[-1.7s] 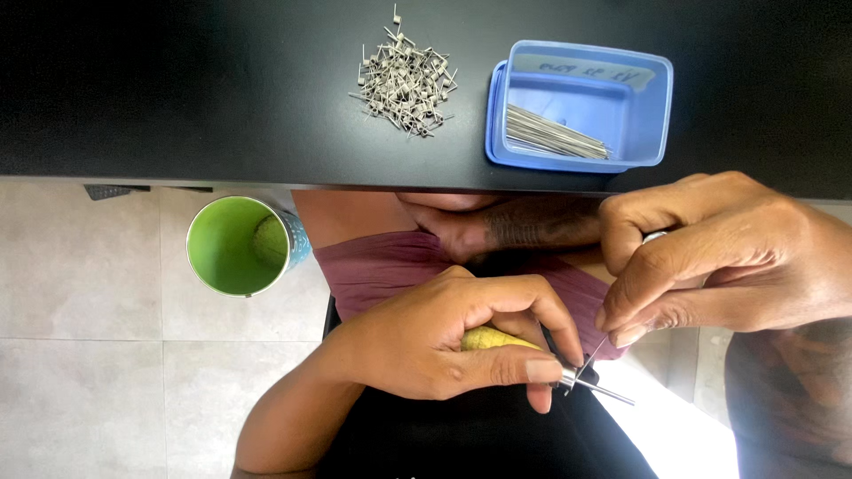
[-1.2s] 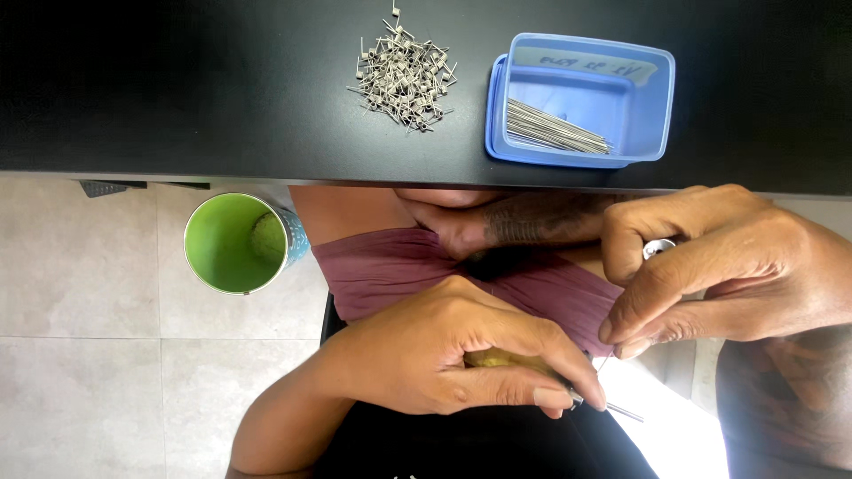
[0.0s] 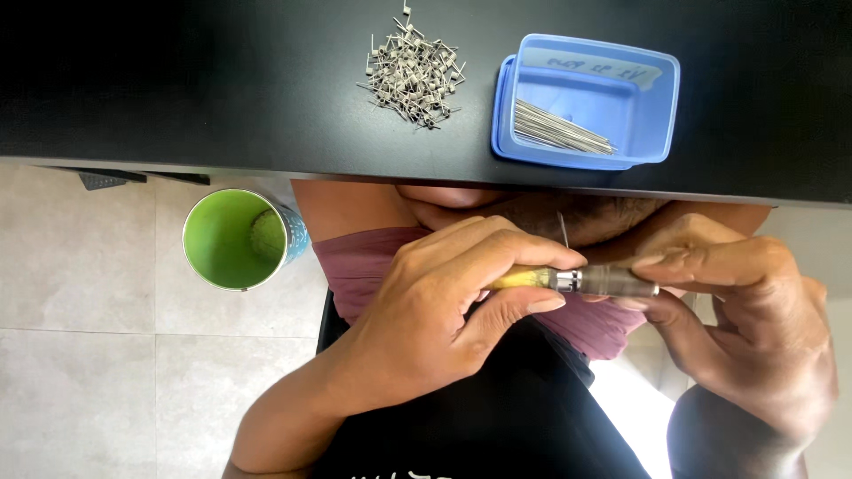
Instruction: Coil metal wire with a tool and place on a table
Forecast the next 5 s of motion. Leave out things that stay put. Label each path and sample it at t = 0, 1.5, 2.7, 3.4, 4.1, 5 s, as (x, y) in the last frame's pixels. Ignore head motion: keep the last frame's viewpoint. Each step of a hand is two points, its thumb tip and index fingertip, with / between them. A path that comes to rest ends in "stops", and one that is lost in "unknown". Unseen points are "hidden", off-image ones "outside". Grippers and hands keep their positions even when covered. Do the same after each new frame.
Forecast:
yellow-handled mandrel tool: (530, 278) (527, 257) (502, 233) (407, 203) (518, 296) (525, 347)
dark cylindrical winding tool: (618, 281) (627, 268) (623, 256) hidden hidden hidden
thin metal wire: (564, 237) (583, 280) (580, 245) hidden hidden hidden
thin metal wire: hidden hidden hidden hidden (597, 256) (597, 338)
left hand: (555, 296)/(573, 259) (530, 258)/(606, 252) (555, 236)/(507, 222) (420, 165)/(385, 176) (538, 319)/(558, 298) (569, 377)/(594, 373)
right hand: (634, 303)/(657, 269) (660, 274)/(635, 281) (614, 281)/(617, 236) (590, 139)/(608, 135) (641, 259)/(646, 261) (607, 330)/(614, 340)

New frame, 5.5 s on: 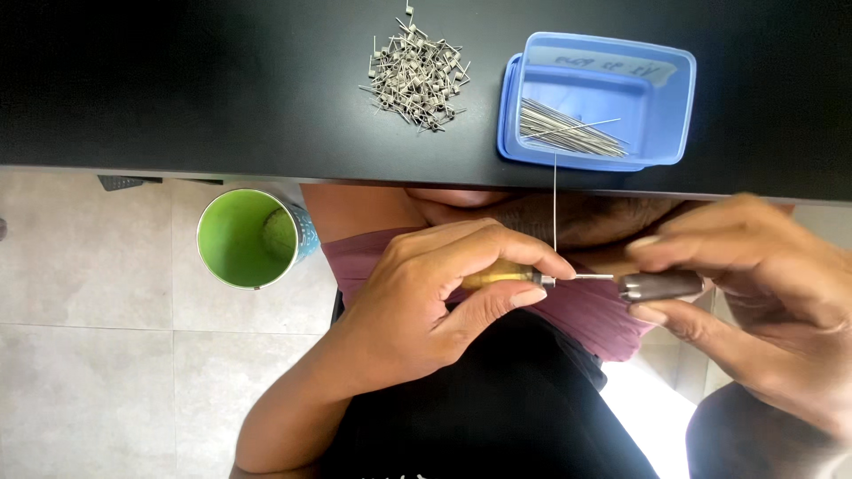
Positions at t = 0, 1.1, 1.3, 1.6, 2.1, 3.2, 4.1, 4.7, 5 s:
yellow-handled mandrel tool: (513, 275) (557, 271) (523, 259) (546, 265) (572, 270) (543, 254) (431, 244) (526, 311) (533, 326)
dark cylindrical winding tool: (660, 286) (629, 268) (629, 272) (631, 265) (635, 269) (639, 269) (688, 149) (720, 74) (757, 146)
thin metal wire: (555, 213) (588, 270) (584, 314) (585, 235) (589, 288) (606, 261) hidden hidden hidden
left hand: (539, 288)/(560, 275) (552, 262)/(576, 255) (531, 261)/(601, 256) (556, 266)/(562, 240) (562, 267)/(599, 245) (581, 284)/(548, 239) (447, 208)/(411, 219) (546, 329)/(557, 309) (557, 354)/(573, 329)
right hand: (654, 315)/(651, 250) (634, 284)/(668, 261) (670, 284)/(653, 290) (647, 291)/(656, 248) (663, 287)/(658, 276) (642, 272)/(637, 300) (598, 141)/(638, 117) (633, 145)/(654, 134) (660, 214)/(671, 222)

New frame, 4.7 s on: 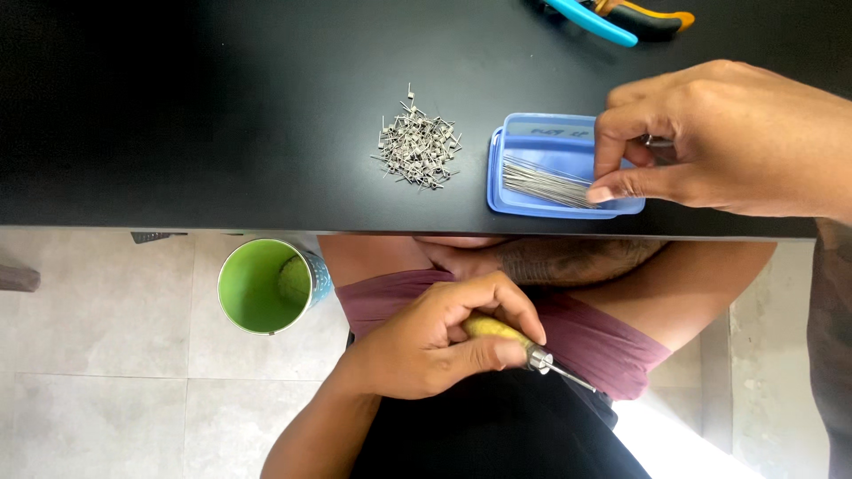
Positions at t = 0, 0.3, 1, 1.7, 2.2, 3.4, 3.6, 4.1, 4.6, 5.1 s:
yellow-handled mandrel tool: (509, 339) (513, 352) (527, 389) (523, 349) (503, 359) (553, 342) (547, 340) (523, 330) (524, 324) (537, 326)
dark cylindrical winding tool: (658, 141) (680, 200) (692, 244) (699, 269) (637, 354) (611, 332) (616, 334) (620, 335) (619, 333) (624, 327)
thin metal wire: hidden (577, 245) (599, 363) (545, 290) (539, 306) (583, 371) (571, 306) (580, 351) (582, 341) (587, 326)
left hand: (525, 354)/(535, 337) (534, 375)/(547, 353) (556, 415)/(560, 393) (533, 362)/(555, 350) (530, 382)/(551, 354) (537, 329)/(570, 326) (549, 336)/(560, 326) (545, 329)/(591, 322) (532, 325)/(587, 323) (558, 338)/(549, 324)
right hand: (596, 197)/(613, 188) (612, 255)/(625, 261) (587, 382)/(613, 399) (660, 279)/(659, 297) (632, 371)/(670, 346) (600, 366)/(621, 305) (636, 358)/(634, 323) (649, 350)/(641, 350) (651, 345)/(652, 359) (623, 349)/(621, 333)

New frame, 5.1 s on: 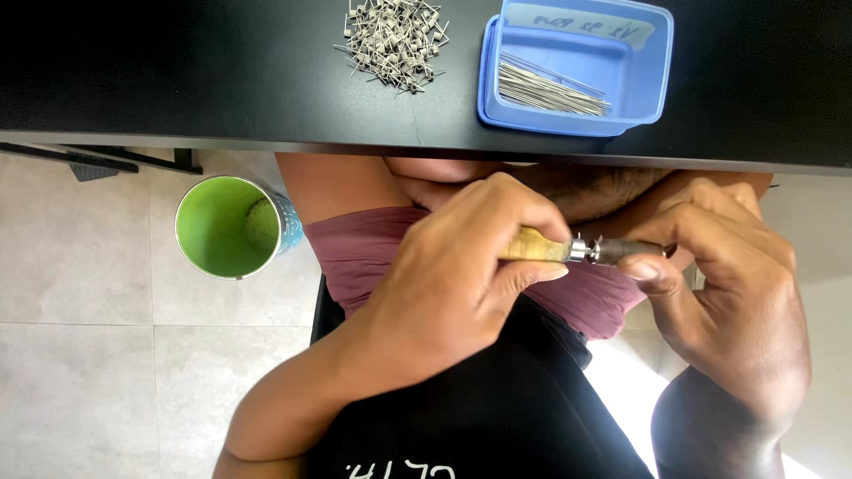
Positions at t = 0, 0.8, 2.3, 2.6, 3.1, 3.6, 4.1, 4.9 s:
yellow-handled mandrel tool: (537, 246) (306, 92) (509, 292) (512, 303) (482, 224) (498, 232) (535, 229) (517, 219)
dark cylindrical winding tool: (631, 251) hidden hidden hidden (651, 246) (597, 239) (613, 233) (621, 230)
thin metal wire: (592, 247) (397, 63) hidden hidden hidden hidden hidden hidden
thin metal wire: hidden hidden (586, 275) (599, 268) (525, 158) (539, 185) (600, 220) (575, 256)
left hand: (561, 259)/(552, 242) (315, 32)/(273, 71) (546, 305)/(552, 297) (552, 328)/(574, 317) (510, 234)/(534, 225) (530, 244)/(553, 212) (557, 230)/(559, 220) (522, 222)/(595, 212)
right hand: (632, 273)/(624, 261) (594, 72)/(603, 44) (578, 290)/(606, 319) (578, 294)/(608, 321) (623, 280)/(612, 222) (596, 266)/(646, 235) (644, 244)/(638, 254) (656, 226)/(641, 251)

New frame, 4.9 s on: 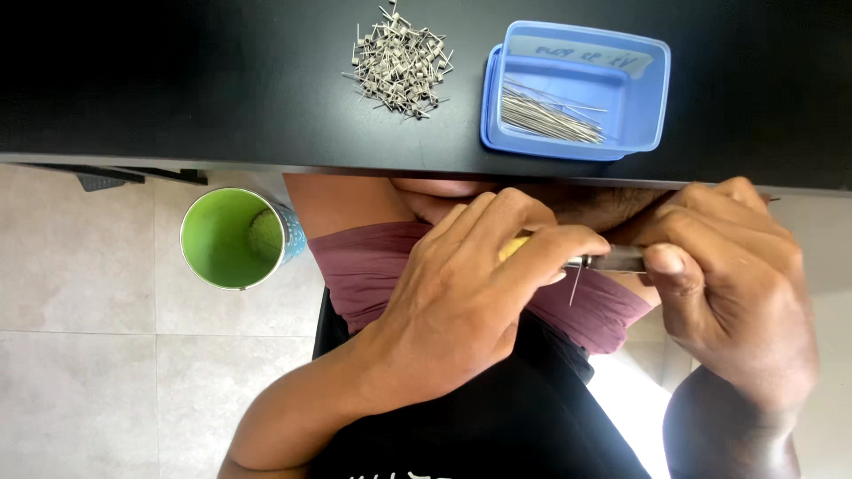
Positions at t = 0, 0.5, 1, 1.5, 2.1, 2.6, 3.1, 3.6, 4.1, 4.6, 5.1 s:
yellow-handled mandrel tool: (519, 247) (517, 239) (513, 239) (527, 243) (308, 111) (442, 242) (499, 282) (500, 288) (500, 314) (505, 330) (480, 262)
dark cylindrical winding tool: (620, 258) (623, 252) (619, 254) (613, 257) hidden hidden (687, 96) (697, 56) (676, 135) (655, 211) (635, 285)
thin metal wire: (575, 283) (577, 272) (578, 264) (590, 249) hidden hidden hidden hidden hidden hidden hidden
thin metal wire: hidden hidden hidden hidden hidden hidden (640, 160) (597, 111) (566, 324) (583, 306) (525, 199)
left hand: (524, 250)/(594, 244) (530, 252)/(592, 235) (524, 249)/(584, 233) (564, 271)/(527, 231) (343, 59)/(292, 95) (473, 227)/(444, 219) (518, 308)/(536, 281) (525, 311)/(539, 292) (536, 332)/(543, 318) (533, 358)/(544, 338) (511, 281)/(533, 261)
right hand: (654, 258)/(639, 277) (640, 233)/(617, 263) (636, 234)/(605, 222) (630, 260)/(629, 296) (621, 108)/(596, 101) (580, 127)/(591, 123) (606, 155)/(614, 164) (597, 106)/(607, 102) (572, 322)/(577, 329) (568, 332)/(575, 340) (621, 317)/(617, 268)

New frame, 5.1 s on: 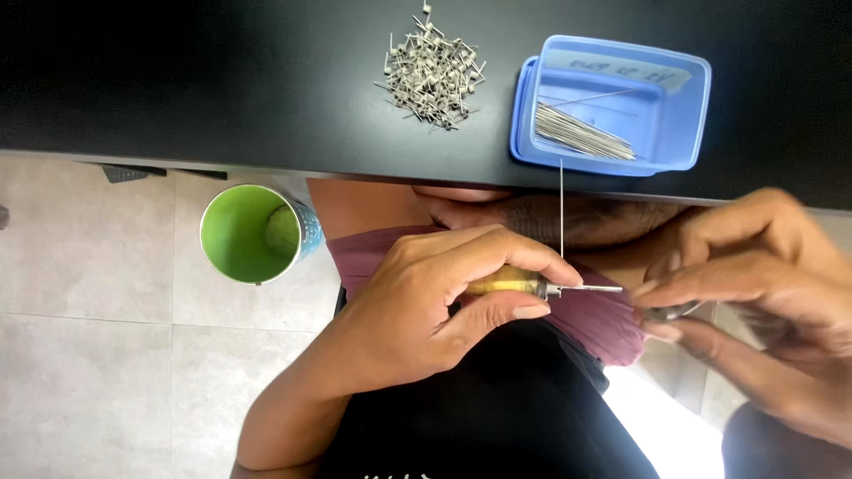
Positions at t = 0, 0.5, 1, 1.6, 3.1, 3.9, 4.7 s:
yellow-handled mandrel tool: (513, 281) (529, 289) (545, 294) (577, 282) (542, 265) (550, 256) (404, 194)
dark cylindrical winding tool: (668, 309) (682, 289) (639, 298) (650, 282) (659, 277) (651, 271) hidden
thin metal wire: (562, 220) (578, 229) (582, 245) (613, 283) (622, 276) (616, 268) hidden
left hand: (545, 303)/(567, 282) (564, 311)/(585, 284) (576, 310)/(595, 278) (578, 279)/(592, 273) (572, 264)/(631, 257) (595, 279)/(552, 228) (417, 156)/(388, 164)
right hand: (652, 340)/(651, 291) (657, 311)/(727, 278) (648, 312)/(684, 300) (651, 291)/(697, 291) (685, 292)/(672, 273) (636, 289)/(630, 263) (603, 142)/(638, 120)

